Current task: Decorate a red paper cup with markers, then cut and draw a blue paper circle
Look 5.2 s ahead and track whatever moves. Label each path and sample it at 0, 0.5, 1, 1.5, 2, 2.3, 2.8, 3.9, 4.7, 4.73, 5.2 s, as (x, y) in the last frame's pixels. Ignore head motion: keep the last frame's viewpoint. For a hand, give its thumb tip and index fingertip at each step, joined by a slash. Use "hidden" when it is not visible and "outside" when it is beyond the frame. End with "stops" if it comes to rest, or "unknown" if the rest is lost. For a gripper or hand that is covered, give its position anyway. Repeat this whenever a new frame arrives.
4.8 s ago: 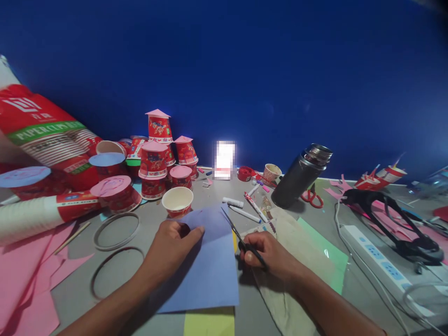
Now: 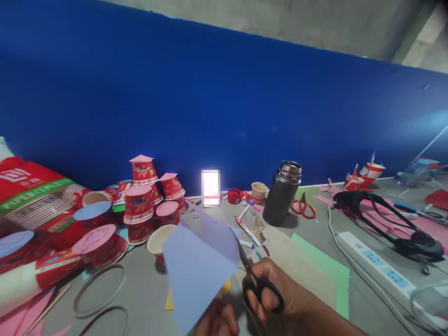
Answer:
blue paper sheet: hidden hidden (160, 292) (146, 286) (144, 289) (143, 289) (145, 290) (151, 285) (149, 280) stops
black scissors: (252, 277) (243, 295) (239, 291) (229, 300) (227, 299) (228, 299) (228, 296) stops
right hand: (266, 309)/(256, 313) outside/(248, 328) (251, 335)/(242, 325) (234, 326)/(232, 333) (229, 322)/(229, 330) (226, 325)/(229, 329) (228, 319)/(224, 325) (224, 321)/(222, 321) (222, 319)/(226, 320) stops

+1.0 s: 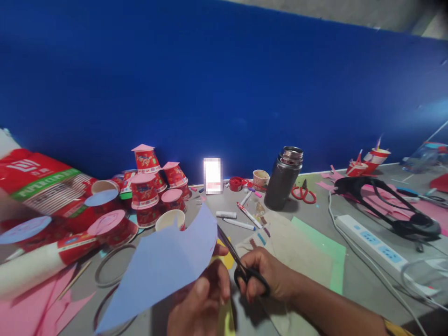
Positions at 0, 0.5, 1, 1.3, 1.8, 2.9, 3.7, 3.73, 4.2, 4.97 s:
blue paper sheet: (168, 264) (156, 261) (154, 264) (153, 264) (155, 264) (160, 260) (158, 257) stops
black scissors: (240, 265) (232, 273) (229, 273) stops
left hand: (201, 269)/(214, 250) (201, 249)/(207, 252) (203, 250)/(210, 251) (205, 251)/(212, 258) (207, 250)/(215, 260) (209, 244)/(216, 268) (206, 250)/(211, 260) (206, 250)/(211, 258) (204, 253)/(207, 261) (202, 257)/(204, 264)
right hand: (250, 299)/(244, 293) (235, 293)/(235, 301) (231, 290)/(232, 298) (228, 293)/(232, 297) (230, 288)/(228, 294) (227, 289)/(226, 291) (226, 288)/(229, 290) (225, 288)/(230, 291) (227, 287)/(230, 292) (223, 289)/(231, 292)

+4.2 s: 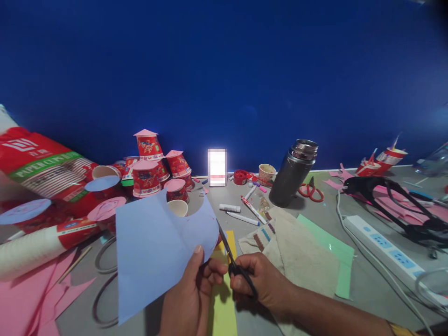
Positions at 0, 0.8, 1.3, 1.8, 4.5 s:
black scissors: (233, 264) (233, 265) (233, 266) (233, 267) (233, 275)
left hand: (207, 246)/(210, 254) (205, 250)/(208, 257) (205, 249)/(201, 252) unknown
right hand: (233, 283)/(233, 286) (227, 284)/(234, 286) (229, 288)/(236, 288) (229, 295)/(237, 290) (227, 302)/(240, 299)

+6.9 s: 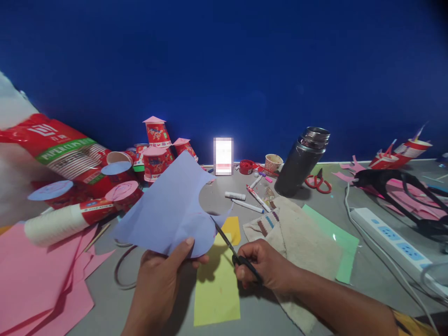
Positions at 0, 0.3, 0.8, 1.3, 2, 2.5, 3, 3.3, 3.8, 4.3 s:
blue paper sheet: (172, 210) (174, 210) (178, 210) (189, 228) (181, 211) (183, 212) (183, 212) (185, 213) stops
left hand: (197, 236)/(200, 254) (199, 239)/(198, 255) (193, 239)/(194, 253) (183, 239)/(180, 239) (183, 227)/(179, 250) (186, 228)/(188, 246) (181, 230)/(179, 259) unknown
right hand: (229, 282)/(245, 276) (229, 283)/(246, 275) (231, 286)/(244, 278) (229, 290)/(244, 281) (230, 290)/(244, 281) (229, 290)/(244, 281) (230, 292)/(244, 282) (230, 294)/(244, 282) (230, 293)/(245, 283) (229, 288)/(247, 284)

